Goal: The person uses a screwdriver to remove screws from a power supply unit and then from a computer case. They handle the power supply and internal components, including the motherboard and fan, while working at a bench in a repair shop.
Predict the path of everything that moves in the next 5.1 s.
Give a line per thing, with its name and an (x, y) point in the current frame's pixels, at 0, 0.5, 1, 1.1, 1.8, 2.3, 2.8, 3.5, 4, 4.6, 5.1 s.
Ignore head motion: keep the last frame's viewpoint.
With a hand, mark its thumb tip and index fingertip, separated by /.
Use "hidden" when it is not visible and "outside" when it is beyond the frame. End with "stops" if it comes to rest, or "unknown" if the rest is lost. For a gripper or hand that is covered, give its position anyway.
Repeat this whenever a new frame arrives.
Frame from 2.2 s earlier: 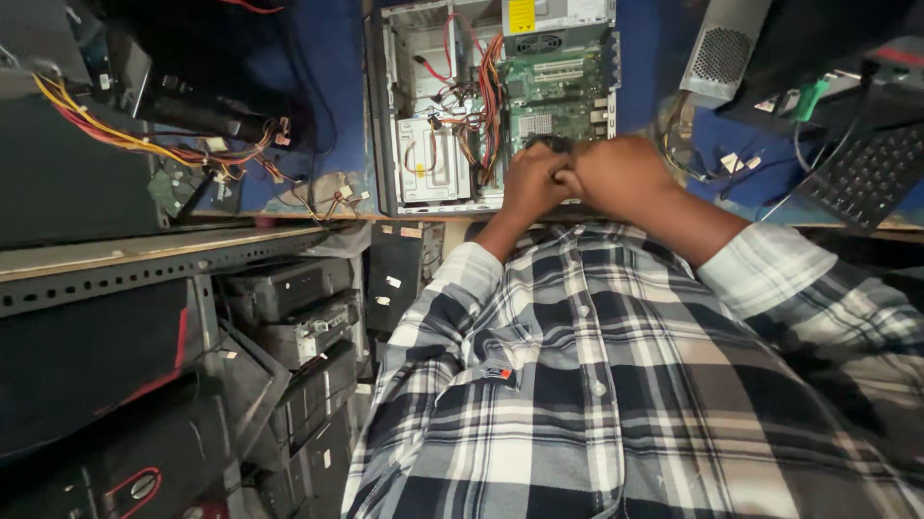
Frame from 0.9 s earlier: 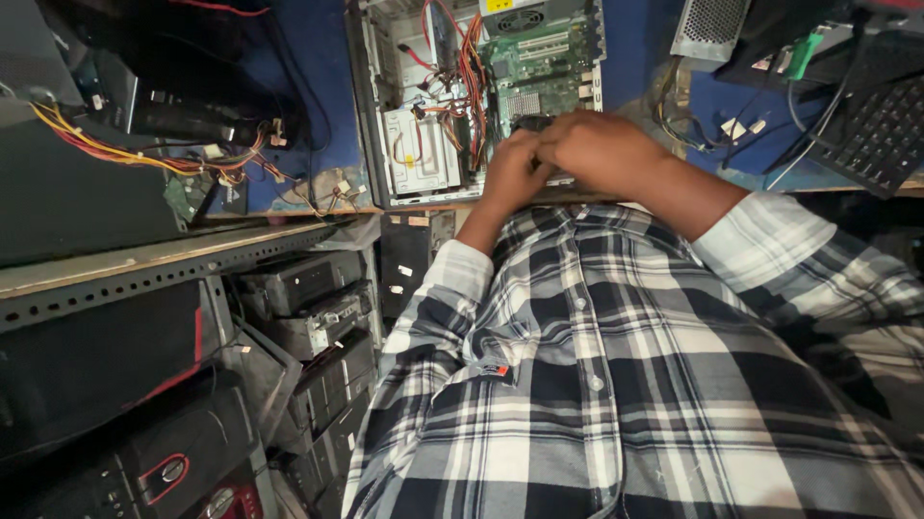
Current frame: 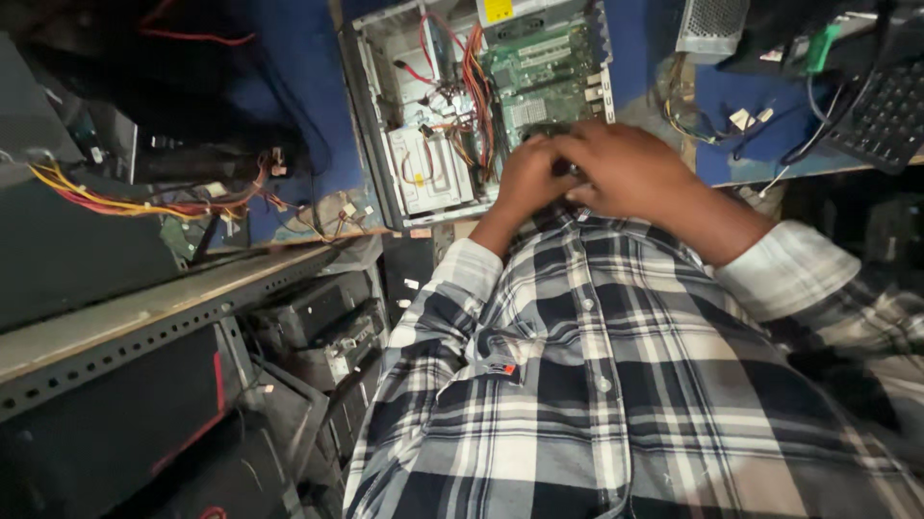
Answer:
small green circuit board (RAM stick): (567, 169) (550, 167) (529, 153) (505, 130) (490, 110) (478, 127) (478, 132) (476, 132) (486, 129) (489, 138) (487, 144)
left hand: (574, 181)/(568, 158) (567, 183)/(570, 146) (539, 168)/(545, 135) (517, 143)/(514, 126) (496, 126)/(491, 121) (500, 134)/(490, 123) (487, 138)/(478, 121) (484, 140)/(485, 119) (489, 135)/(489, 126) (500, 141)/(500, 125) (505, 152)/(501, 130)
right hand: (573, 198)/(572, 157) (558, 183)/(543, 159) (524, 167)/(510, 135) (503, 145)/(488, 110) (487, 123)/(470, 96) (495, 137)/(473, 123) (496, 145)/(502, 133) (502, 132)/(496, 131) (493, 138)/(515, 112) (485, 154)/(477, 134) (495, 139)/(482, 128)

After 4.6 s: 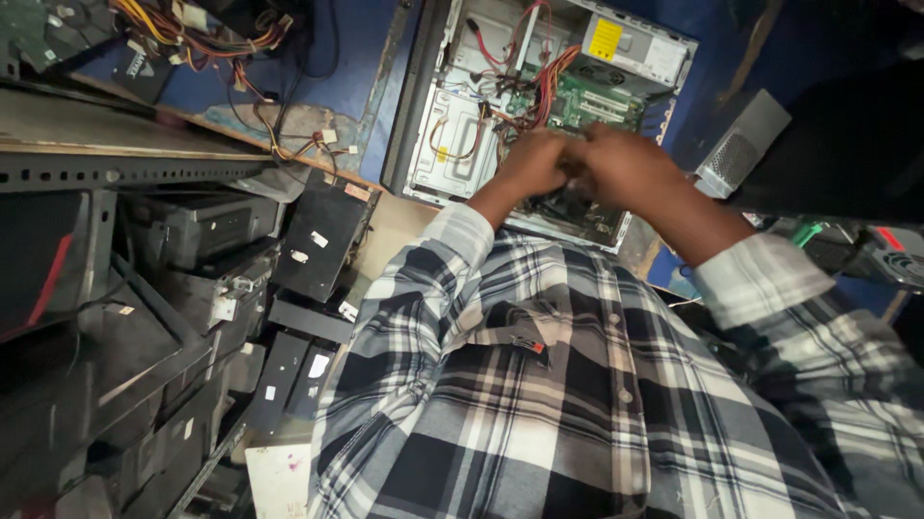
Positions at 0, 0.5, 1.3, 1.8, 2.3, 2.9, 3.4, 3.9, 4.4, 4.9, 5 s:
small green circuit board (RAM stick): (572, 164) (566, 168) (563, 162) (572, 151) (571, 156) (568, 146) (573, 147) (571, 148) (579, 152) stops
left hand: (567, 170)/(576, 156) (572, 184)/(575, 162) (575, 175)/(581, 154) (575, 163)/(571, 144) (567, 166)/(575, 140) (576, 172)/(571, 150) (584, 167)/(590, 142) (575, 164)/(588, 138) (577, 164)/(588, 137) (579, 177)/(575, 155) (572, 168)/(566, 149)
right hand: (576, 182)/(577, 158) (588, 172)/(582, 155) (585, 171)/(581, 161) (576, 170)/(598, 149) (576, 174)/(583, 144) (583, 181)/(574, 145) (602, 168)/(583, 144) (589, 178)/(580, 151) (590, 175)/(590, 143) (590, 197)/(585, 170) (591, 196)/(583, 166)

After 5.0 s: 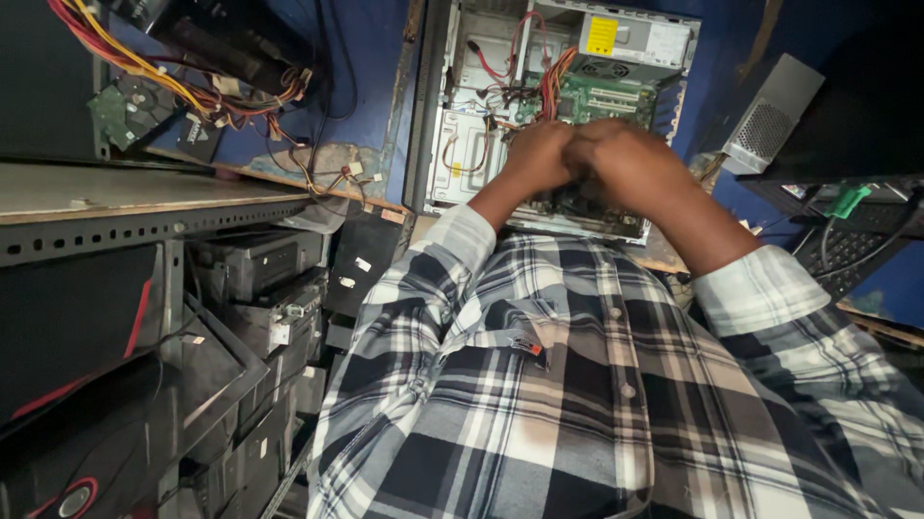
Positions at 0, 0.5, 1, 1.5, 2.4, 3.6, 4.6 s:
small green circuit board (RAM stick): (581, 148) (583, 146) (575, 157) (566, 157) (548, 157) (580, 218) (583, 220)
left hand: (578, 165)/(570, 147) (581, 162)/(588, 134) (588, 167)/(588, 140) (587, 173)/(590, 145) (563, 177)/(558, 163) (586, 225)/(589, 201) (581, 220)/(586, 202)
right hand: (589, 189)/(577, 162) (583, 160)/(598, 139) (591, 181)/(578, 148) (589, 183)/(575, 160) (648, 273)/(647, 275) (597, 229)/(592, 204) (593, 235)/(587, 211)

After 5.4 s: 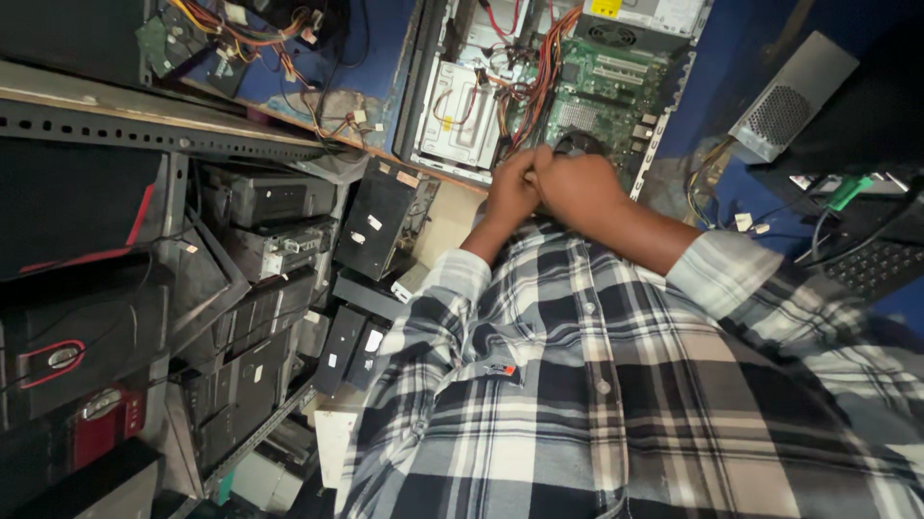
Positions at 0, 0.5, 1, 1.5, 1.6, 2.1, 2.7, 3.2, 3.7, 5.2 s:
small green circuit board (RAM stick): (531, 177) (516, 187) (529, 177) (536, 183) (537, 184) (538, 185) hidden hidden hidden (551, 175)
left hand: (542, 169)/(546, 154) (533, 181)/(536, 165) (548, 173)/(546, 158) (539, 185)/(548, 171) (553, 188)/(554, 171) (549, 187)/(560, 162) (558, 173)/(549, 161) (551, 173)/(549, 160) (553, 183)/(560, 151) (569, 183)/(572, 170)
right hand: (527, 183)/(552, 164) (531, 196)/(524, 187) (542, 179)/(547, 167) (556, 201)/(537, 190) (556, 202)/(548, 180) (568, 194)/(562, 188) (565, 187)/(567, 177) (557, 197)/(544, 183) (558, 189)/(549, 182) (582, 190)/(575, 174)

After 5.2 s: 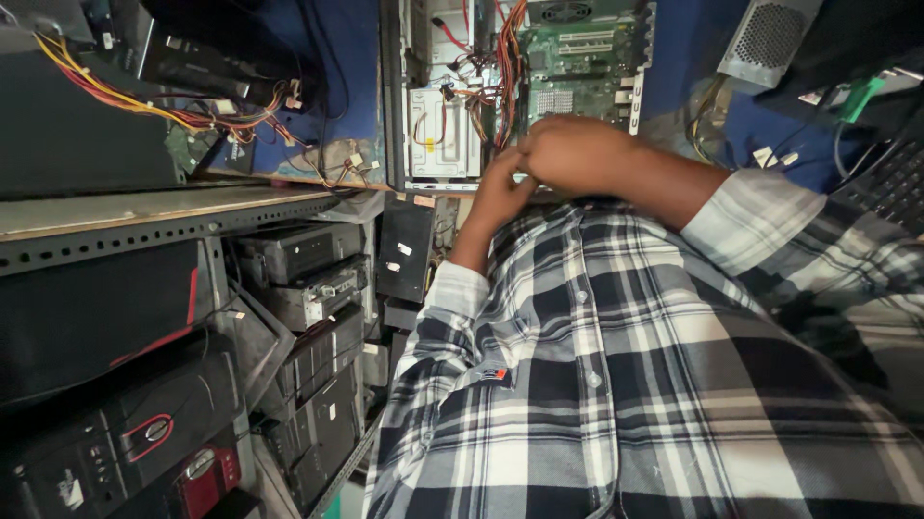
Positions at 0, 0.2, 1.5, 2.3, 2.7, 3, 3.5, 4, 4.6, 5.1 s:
small green circuit board (RAM stick): (521, 172) hidden hidden (505, 160) (506, 155) (507, 156) (524, 132) (611, 66) (626, 45) (593, 78)
left hand: (544, 174)/(543, 161) (531, 166)/(528, 137) (531, 171)/(528, 131) (527, 177)/(533, 152) (521, 177)/(526, 142) (523, 167)/(519, 144) (533, 145)/(527, 125) (596, 88)/(602, 70) (607, 72)/(613, 55) (588, 96)/(595, 77)
right hand: (552, 179)/(541, 165) (543, 191)/(531, 173) (513, 173)/(516, 161) (526, 176)/(508, 166) (518, 173)/(509, 158) (512, 181)/(516, 159) (511, 147)/(511, 111) (590, 76)/(603, 36) (615, 45)/(630, 8) (604, 78)/(597, 48)

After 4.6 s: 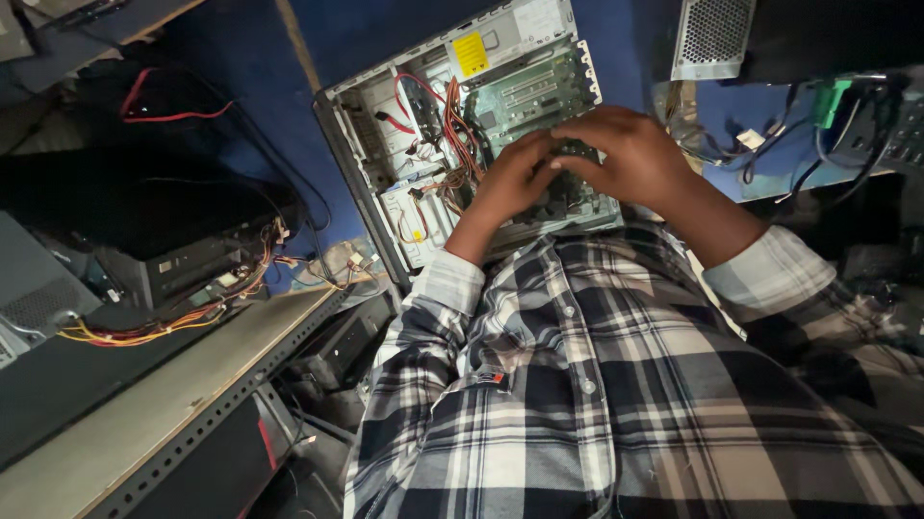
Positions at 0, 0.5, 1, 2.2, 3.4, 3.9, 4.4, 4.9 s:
small green circuit board (RAM stick): (569, 148) (547, 177) hidden hidden hidden hidden (549, 205) (547, 210)
left hand: (559, 166)/(560, 146) (550, 180)/(549, 160) (540, 188)/(537, 175) (557, 193)/(557, 162) (552, 193)/(543, 186) (557, 197)/(554, 182) (572, 197)/(554, 190) (551, 194)/(545, 185)
right hand: (558, 167)/(559, 132) (558, 191)/(541, 169) (517, 203)/(534, 202) (514, 206)/(540, 203) (523, 229)/(535, 206) (531, 207)/(537, 215) (560, 206)/(570, 188) (568, 237)/(545, 225)

